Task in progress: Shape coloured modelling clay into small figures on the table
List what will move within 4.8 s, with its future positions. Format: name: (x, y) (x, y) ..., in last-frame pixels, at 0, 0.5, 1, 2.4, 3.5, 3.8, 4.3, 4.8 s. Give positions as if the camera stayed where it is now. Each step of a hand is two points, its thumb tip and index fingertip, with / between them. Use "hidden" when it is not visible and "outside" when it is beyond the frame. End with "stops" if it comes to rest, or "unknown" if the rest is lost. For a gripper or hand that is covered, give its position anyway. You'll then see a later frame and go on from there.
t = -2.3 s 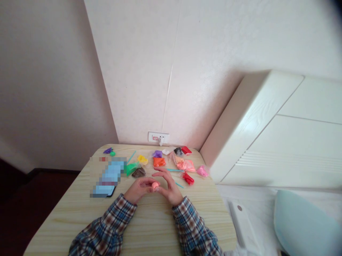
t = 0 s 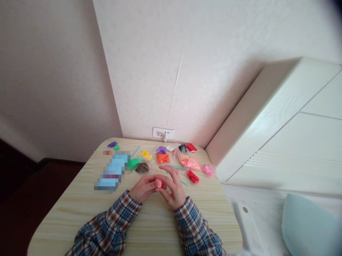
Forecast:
left hand: (159, 183)/(163, 183) (161, 182)/(164, 182) (161, 181)/(163, 183) (161, 181)/(164, 181) (157, 183)/(157, 190) stops

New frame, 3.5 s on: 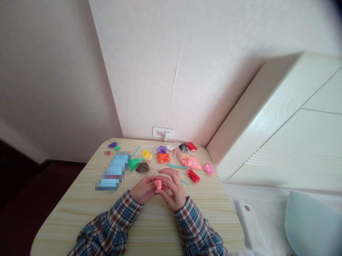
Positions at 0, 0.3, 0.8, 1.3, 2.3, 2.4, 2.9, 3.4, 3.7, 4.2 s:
left hand: (158, 183)/(158, 190) (157, 184)/(158, 190) (158, 181)/(159, 188) (161, 186)/(160, 189) (161, 182)/(160, 189) (161, 181)/(159, 189) (161, 179)/(158, 188) (163, 180)/(160, 189) (163, 181)/(162, 188) (164, 183)/(165, 189)
right hand: (157, 191)/(155, 178) (157, 192)/(154, 179) (157, 190)/(155, 177) (159, 188)/(157, 177) (159, 187)/(157, 176) (159, 187)/(158, 176) (158, 188)/(156, 176) (160, 187)/(158, 175) (160, 187)/(158, 175) (161, 186)/(160, 172)

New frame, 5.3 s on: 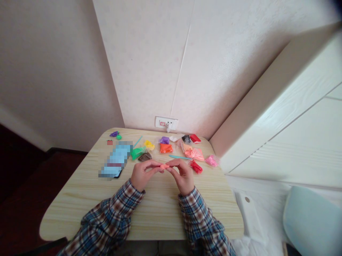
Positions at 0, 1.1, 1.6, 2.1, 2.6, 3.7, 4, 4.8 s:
left hand: (163, 169)/(163, 166) (163, 167)/(163, 165) (163, 168)/(163, 167) (163, 168)/(163, 165) (163, 168)/(165, 169) (164, 172)/(167, 173) stops

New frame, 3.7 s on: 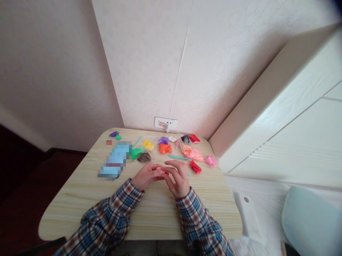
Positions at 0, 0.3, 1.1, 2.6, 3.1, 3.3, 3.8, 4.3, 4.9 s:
small coral-pink clay piece: (160, 170) (160, 171) (160, 171) (163, 173) (165, 173) (164, 171) (165, 168) (165, 165) (161, 165)
left hand: (163, 172)/(166, 173) (164, 172)/(167, 172) (163, 172)/(167, 171) (164, 173)/(168, 171) (163, 173)/(168, 173) (165, 172)/(167, 171) (165, 172)/(164, 170) (163, 169)/(162, 165) (159, 165)/(158, 163)
right hand: (164, 174)/(162, 169) (163, 173)/(161, 168) (164, 173)/(161, 168) (169, 168)/(162, 166) (168, 168)/(165, 169) (168, 167)/(165, 167) (168, 166)/(168, 165) (167, 166)/(167, 165) (163, 169)/(163, 165)

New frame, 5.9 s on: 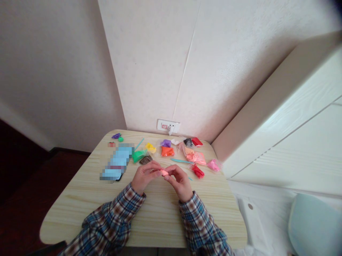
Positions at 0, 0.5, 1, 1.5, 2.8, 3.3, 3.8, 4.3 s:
right hand: (165, 176)/(165, 173) (165, 176)/(164, 173) (165, 176)/(164, 174) (163, 178)/(162, 175) (164, 180)/(161, 181) (167, 175)/(166, 172) (165, 179)/(164, 174) (164, 179)/(162, 174)

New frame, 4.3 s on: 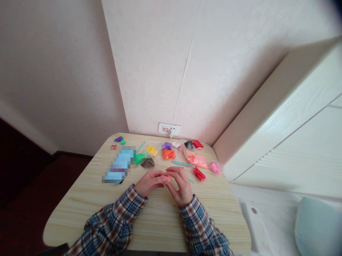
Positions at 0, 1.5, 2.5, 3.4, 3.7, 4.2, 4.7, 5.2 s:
right hand: (165, 181)/(163, 175) (164, 186)/(164, 169) (168, 178)/(164, 178) (167, 180)/(164, 179) (167, 182)/(163, 175) (161, 185)/(161, 172) (169, 182)/(173, 166) (163, 184)/(163, 172)

